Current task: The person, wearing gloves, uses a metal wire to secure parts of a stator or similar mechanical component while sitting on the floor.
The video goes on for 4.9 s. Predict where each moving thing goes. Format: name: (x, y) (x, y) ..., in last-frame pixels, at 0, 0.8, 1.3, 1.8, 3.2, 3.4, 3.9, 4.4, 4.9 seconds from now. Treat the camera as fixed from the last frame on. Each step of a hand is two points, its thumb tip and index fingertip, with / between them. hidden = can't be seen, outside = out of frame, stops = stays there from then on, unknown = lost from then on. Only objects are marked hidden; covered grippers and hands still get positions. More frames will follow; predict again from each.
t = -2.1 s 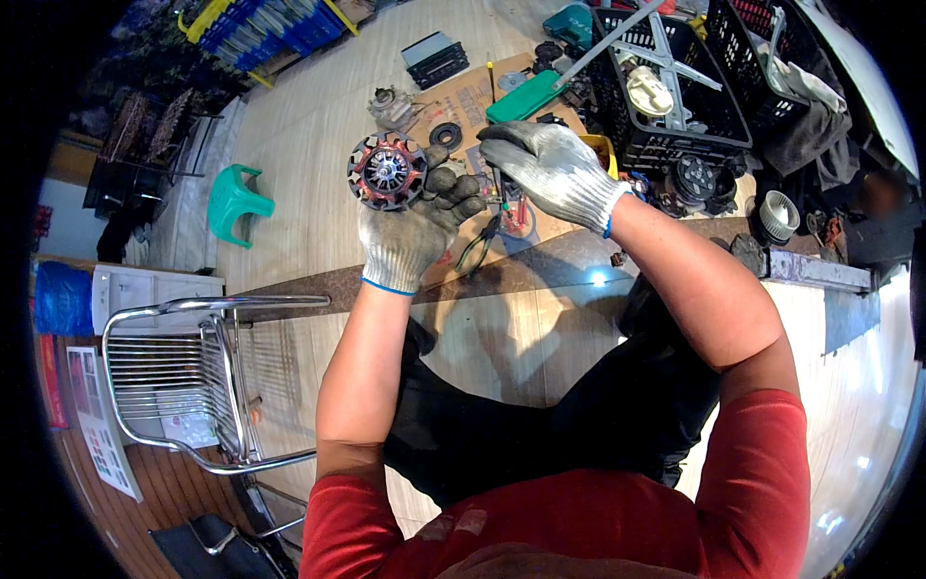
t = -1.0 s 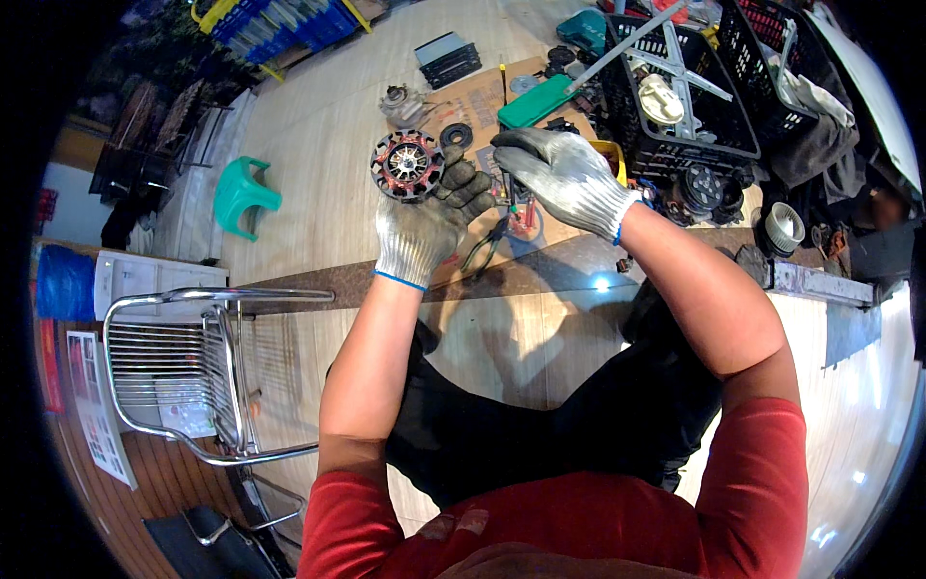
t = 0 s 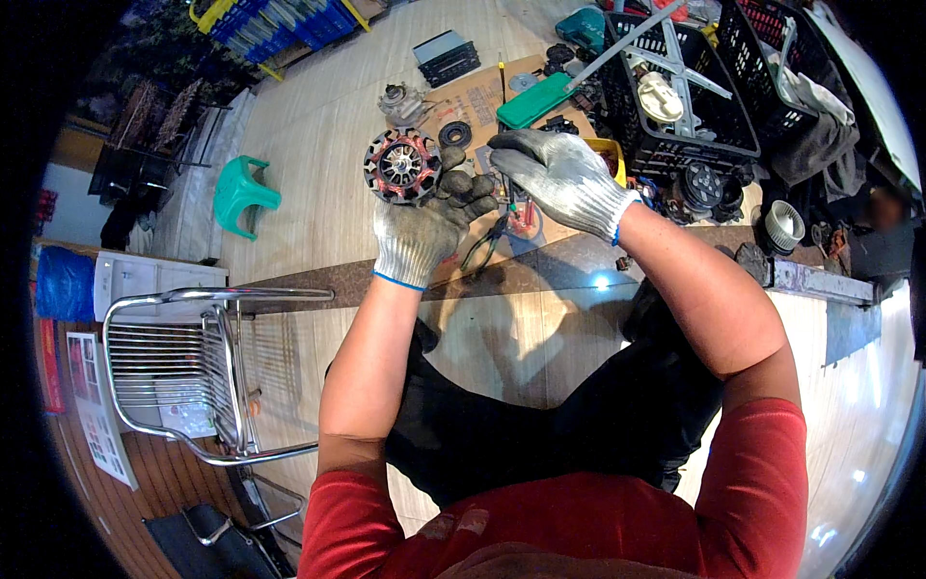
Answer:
copper-wound motor rotor: (401, 165) (405, 166) (403, 165) (405, 164) (440, 167) (471, 183) (483, 205) (468, 181) (475, 180)
left hand: (399, 163)/(452, 150) (407, 163)/(459, 152) (404, 163)/(455, 152) (404, 164)/(456, 152) (430, 165)/(478, 161) (454, 161)/(498, 162) (466, 171)/(504, 186) (438, 165)/(473, 167) (467, 167)/(477, 164)

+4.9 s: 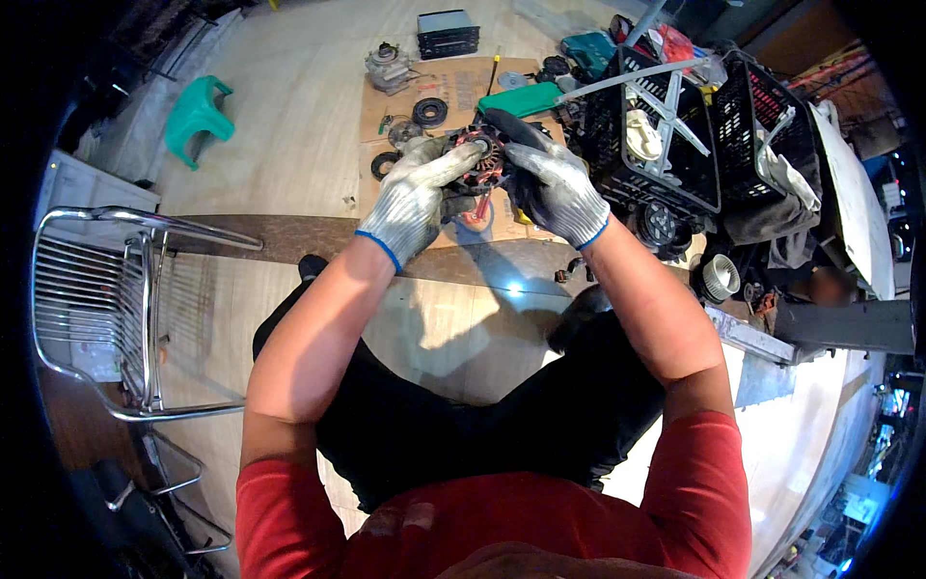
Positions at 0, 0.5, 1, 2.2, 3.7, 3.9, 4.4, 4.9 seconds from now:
left hand: (472, 144)/(477, 144) (468, 145)/(472, 136) (470, 148)/(473, 137) (486, 160)/(481, 131) (450, 142)/(455, 128) (448, 143)/(454, 130) (456, 142)/(462, 137) (455, 140)/(461, 136)
right hand: (512, 148)/(492, 118) (524, 143)/(495, 115) (535, 130)/(499, 111) (534, 128)/(492, 117) (509, 151)/(500, 150) (507, 156)/(501, 155) (510, 151)/(501, 147) (513, 150)/(502, 153)

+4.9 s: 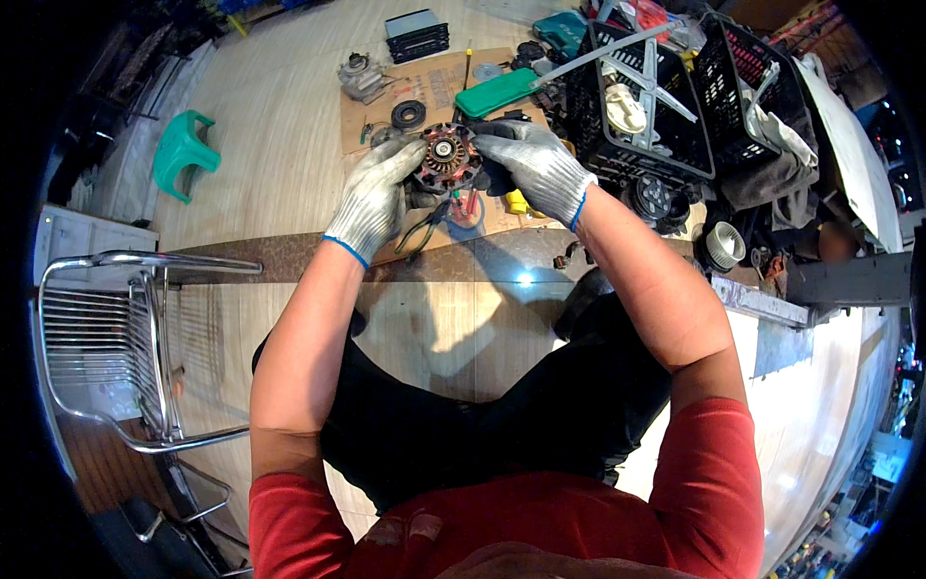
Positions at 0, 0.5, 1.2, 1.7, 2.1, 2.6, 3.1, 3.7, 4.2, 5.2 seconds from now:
copper-wound motor rotor: (446, 155) (440, 156) (446, 162) (437, 169) (420, 157) (406, 156) (402, 156) (404, 156) (400, 147) (393, 148)
left hand: (419, 141)/(427, 136) (414, 142)/(425, 137) (429, 148)/(438, 133) (419, 142)/(455, 151) (391, 126)/(450, 141) (387, 139)/(440, 138) (387, 136)/(433, 135) (380, 129)/(436, 141) (360, 123)/(427, 127) (372, 133)/(384, 118)
right hand: (479, 142)/(471, 147) (477, 140)/(470, 148) (482, 165)/(462, 147) (461, 142)/(449, 140) (467, 125)/(448, 125) (486, 112)/(467, 136) (475, 124)/(459, 136) (482, 122)/(467, 132) (536, 92)/(533, 101) (535, 199)/(544, 200)

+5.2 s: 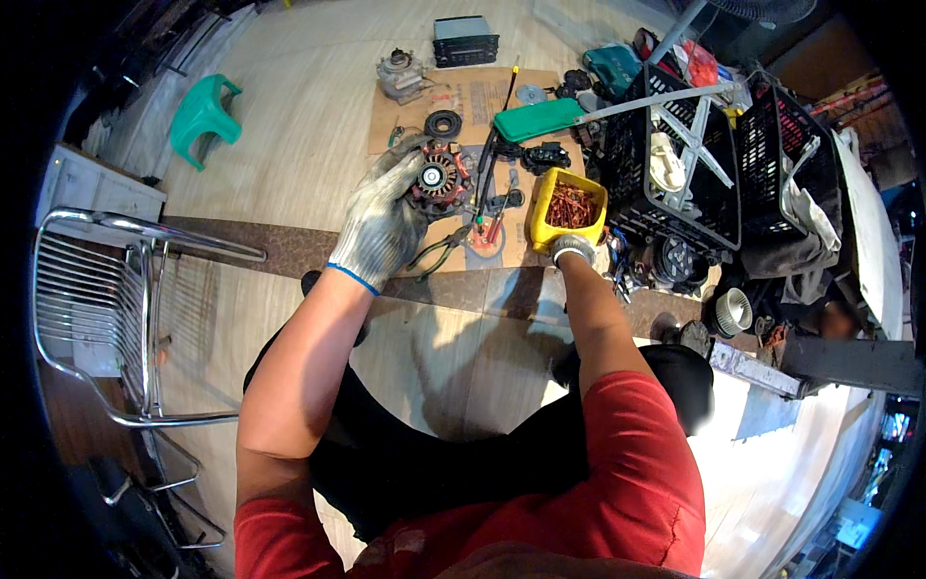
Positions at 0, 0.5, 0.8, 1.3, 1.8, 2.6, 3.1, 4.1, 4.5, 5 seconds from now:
copper-wound motor rotor: (435, 177) (396, 141) (404, 126) (421, 132) (397, 132) (409, 141) (406, 141) (412, 149) (395, 140) (400, 143)
yellow-handled pliers: hidden (539, 155) (443, 198) (431, 209) (450, 229) (454, 235) (449, 228) (446, 207) (450, 208) (446, 241)
left hand: (416, 156)/(430, 140) (365, 122)/(386, 108) (364, 113)/(389, 97) (385, 114)/(402, 100) (360, 108)/(393, 91) (375, 115)/(396, 96) (376, 117)/(395, 98) (382, 123)/(397, 102) (359, 117)/(378, 104) (366, 117)/(384, 105)
right hand: (558, 237)/(566, 238) (573, 153)/(550, 157) (474, 222)/(469, 191) (424, 253)/(438, 240) (444, 217)/(424, 233) (450, 209)/(440, 236) (436, 200)/(431, 232) (428, 222)/(433, 218) (436, 226)/(436, 220) (433, 207)/(433, 236)

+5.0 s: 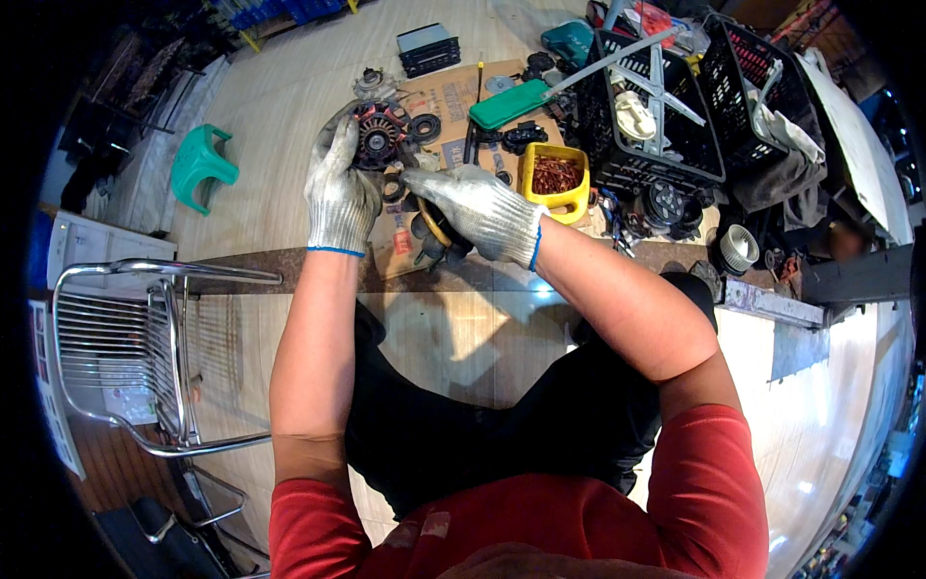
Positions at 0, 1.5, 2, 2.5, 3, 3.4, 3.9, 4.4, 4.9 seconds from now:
copper-wound motor rotor: (376, 136) (370, 137) (361, 145) (334, 164) (343, 163) (366, 145) (383, 162) (394, 163) (396, 167)
yellow-handled pliers: (425, 203) (429, 194) (430, 195) (455, 179) (529, 151) (540, 228) hidden hidden hidden
left hand: (343, 120)/(357, 109) (337, 121)/(355, 108) (312, 119)/(363, 110) (285, 135)/(363, 113) (310, 123)/(361, 128) (333, 132)/(361, 116) (362, 147)/(377, 131) (375, 143)/(390, 129) (374, 150)/(390, 134)
right hand: (408, 175)/(415, 202) (422, 163)/(415, 196) (435, 152)/(423, 189) (460, 139)/(441, 183) (525, 168)/(543, 180) (548, 253)/(550, 246) (501, 236)/(509, 238) (577, 223)/(583, 225) (554, 210)/(561, 210)

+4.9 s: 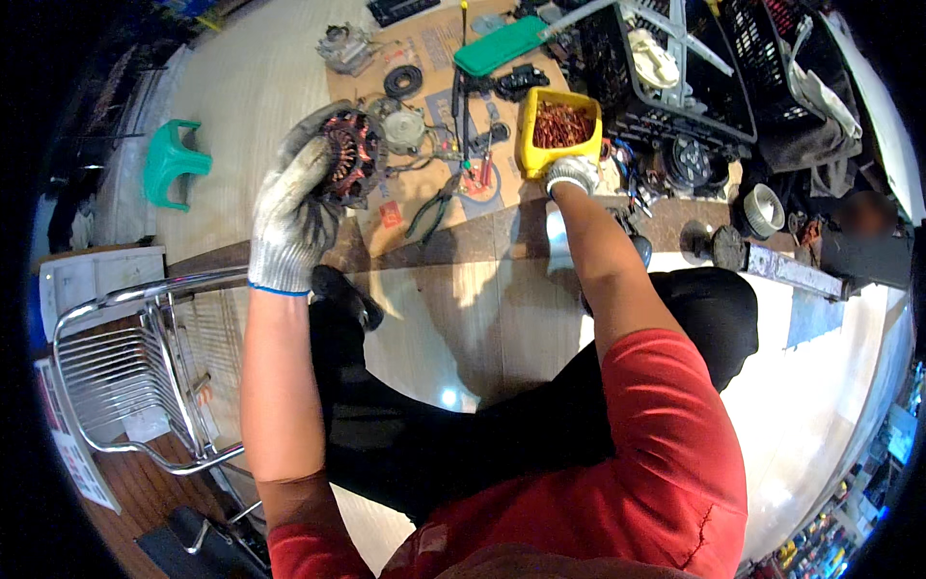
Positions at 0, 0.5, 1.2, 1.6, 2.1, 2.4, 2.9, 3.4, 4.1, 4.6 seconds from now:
copper-wound motor rotor: (349, 155) (358, 162) (361, 202) (396, 195) (416, 205) (437, 209) (402, 133) (403, 149) (342, 151) (301, 147)
left hand: (311, 143)/(340, 110) (319, 114)/(357, 95) (342, 137)/(371, 120) (381, 128)/(403, 119) (420, 143)/(419, 139) (439, 143)/(435, 128) (298, 115)/(373, 90) (353, 119)/(373, 109) (294, 111)/(338, 107) (247, 127)/(292, 111)
right hand: (562, 164)/(570, 164) (517, 97)/(528, 80) (479, 207)/(468, 179) (498, 183)/(502, 164) (560, 173)/(572, 153) (446, 242)/(466, 195) (433, 153)/(428, 149) (435, 196)/(429, 193) (459, 191)/(464, 185) (494, 202)/(517, 136)

